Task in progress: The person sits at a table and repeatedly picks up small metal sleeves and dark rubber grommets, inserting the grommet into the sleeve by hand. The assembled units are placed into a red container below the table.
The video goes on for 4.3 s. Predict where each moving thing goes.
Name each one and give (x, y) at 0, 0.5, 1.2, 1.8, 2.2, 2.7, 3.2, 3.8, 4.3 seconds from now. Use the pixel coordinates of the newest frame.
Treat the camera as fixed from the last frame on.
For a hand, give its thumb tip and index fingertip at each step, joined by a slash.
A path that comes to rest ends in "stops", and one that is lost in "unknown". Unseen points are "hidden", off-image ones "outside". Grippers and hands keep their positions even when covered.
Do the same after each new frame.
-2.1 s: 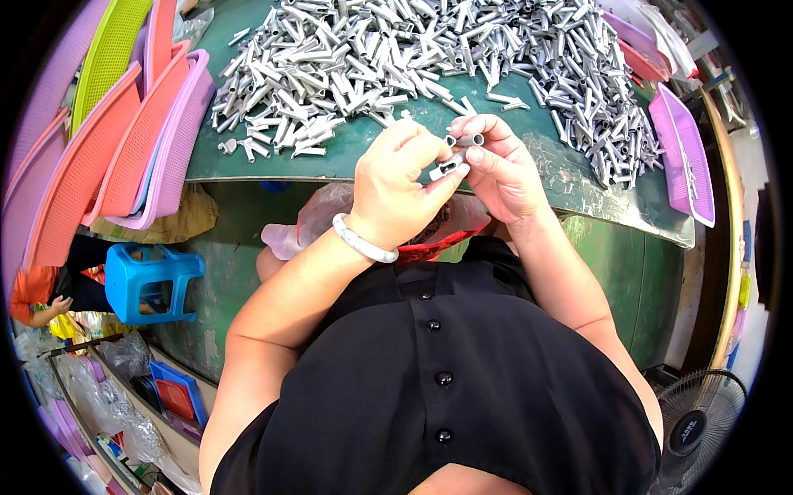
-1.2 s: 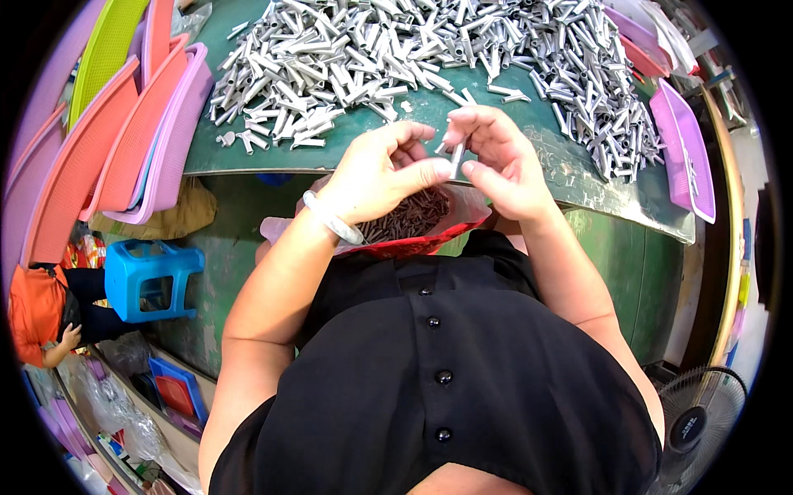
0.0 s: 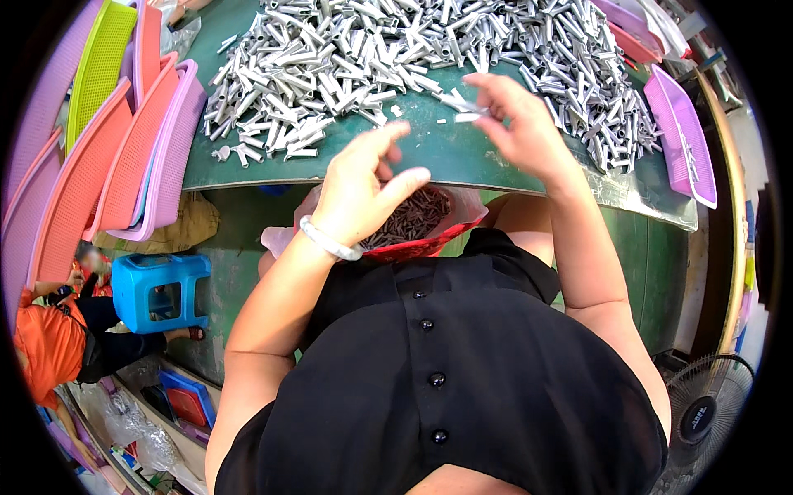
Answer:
grey metal sleeve piece: (471, 116) (430, 168) hidden hidden hidden hidden hidden hidden hidden
grey metal sleeve piece: (454, 100) (453, 102) (409, 171) hidden hidden hidden hidden hidden hidden
grey metal sleeve piece: hidden hidden (467, 95) (406, 147) (400, 163) (406, 181) hidden hidden hidden
grey metal sleeve piece: hidden hidden hidden hidden hidden (411, 74) (422, 79) (439, 110) (446, 116)
left hand: (414, 184)/(408, 138) (420, 175)/(428, 153) (407, 183)/(412, 169) (416, 162)/(422, 140) (414, 173)/(418, 148) (403, 182)/(407, 161) (402, 165)/(390, 137) (355, 117)/(385, 124) (345, 124)/(381, 118)
right hand: (482, 123)/(467, 88) (467, 111)/(459, 93) (483, 104)/(473, 85) (435, 139)/(410, 98) (405, 96)/(402, 67) (418, 83)/(418, 70) (430, 93)/(425, 76) (448, 107)/(439, 86) (455, 106)/(443, 90)

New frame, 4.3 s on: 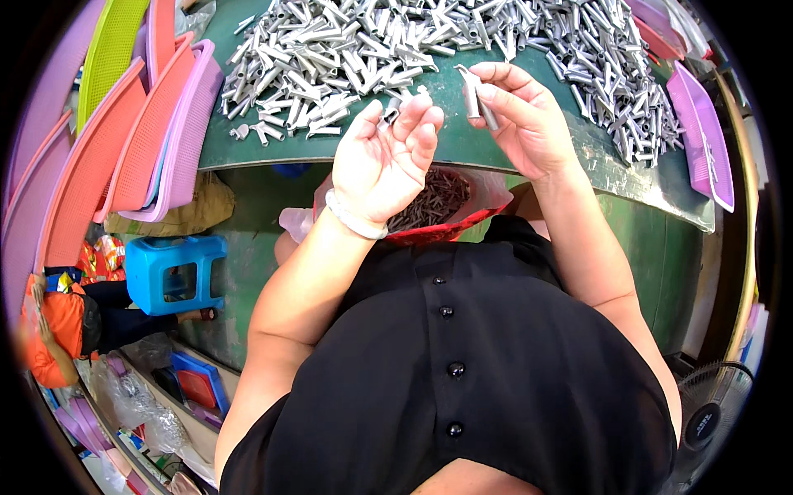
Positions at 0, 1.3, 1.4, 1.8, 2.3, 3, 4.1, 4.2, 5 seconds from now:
grey metal sleeve piece: (477, 98) (648, 214) (654, 205) (602, 160) (461, 147) hidden hidden hidden hidden
grey metal sleeve piece: hidden hidden hidden hidden hidden hidden (458, 61) (471, 61) (445, 120)
left hand: (371, 103)/(411, 96) (731, 111)/(712, 108) (705, 108)/(690, 110) (586, 174)/(597, 148) (454, 155)/(457, 129) (421, 184)/(418, 171) (415, 105)/(404, 85) (422, 101)/(410, 81) (426, 129)/(427, 111)
right hand: (486, 88)/(474, 72) (658, 216)/(659, 195) (661, 210)/(664, 186) (606, 170)/(629, 143) (483, 152)/(484, 118) (674, 94)/(677, 81) (471, 68)/(460, 56) (476, 69)/(465, 54) (460, 121)/(443, 70)

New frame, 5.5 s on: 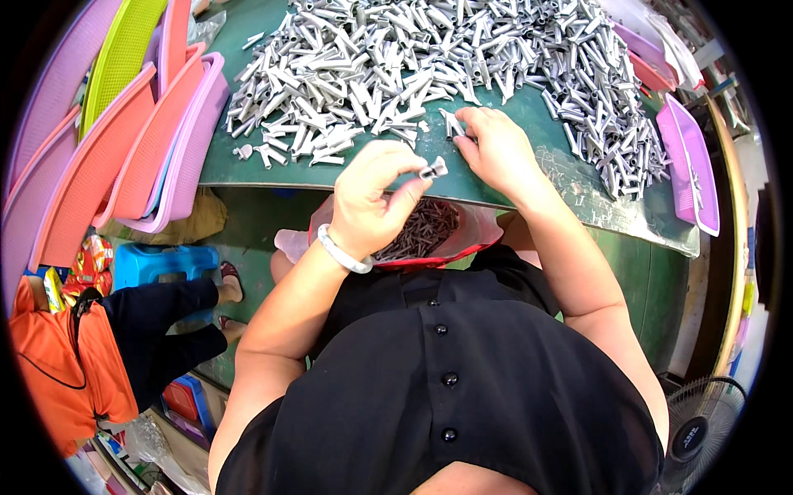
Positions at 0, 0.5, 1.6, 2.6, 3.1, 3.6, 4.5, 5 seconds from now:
grey metal sleeve piece: (451, 123) (422, 135) hidden hidden hidden hidden hidden hidden
grey metal sleeve piece: hidden hidden (400, 121) (405, 164) (373, 163) hidden hidden hidden
grey metal sleeve piece: hidden hidden hidden (414, 131) (427, 140) (420, 162) (365, 166) (415, 185)
grey metal sleeve piece: hidden hidden hidden (395, 127) (395, 127) (395, 127) (402, 134) (459, 162)
left hand: (420, 183)/(423, 168) (423, 161)/(412, 143) (402, 195)/(395, 164) (396, 177)/(391, 163) (403, 164)/(391, 140) (411, 175)/(411, 155) (393, 159)/(388, 143) (445, 178)/(447, 167)
right hand: (460, 140)/(460, 117) (441, 145)/(430, 114) (421, 116)/(417, 110) (431, 135)/(418, 118) (450, 139)/(430, 106) (436, 169)/(405, 125) (418, 129)/(411, 111) (462, 163)/(449, 142)

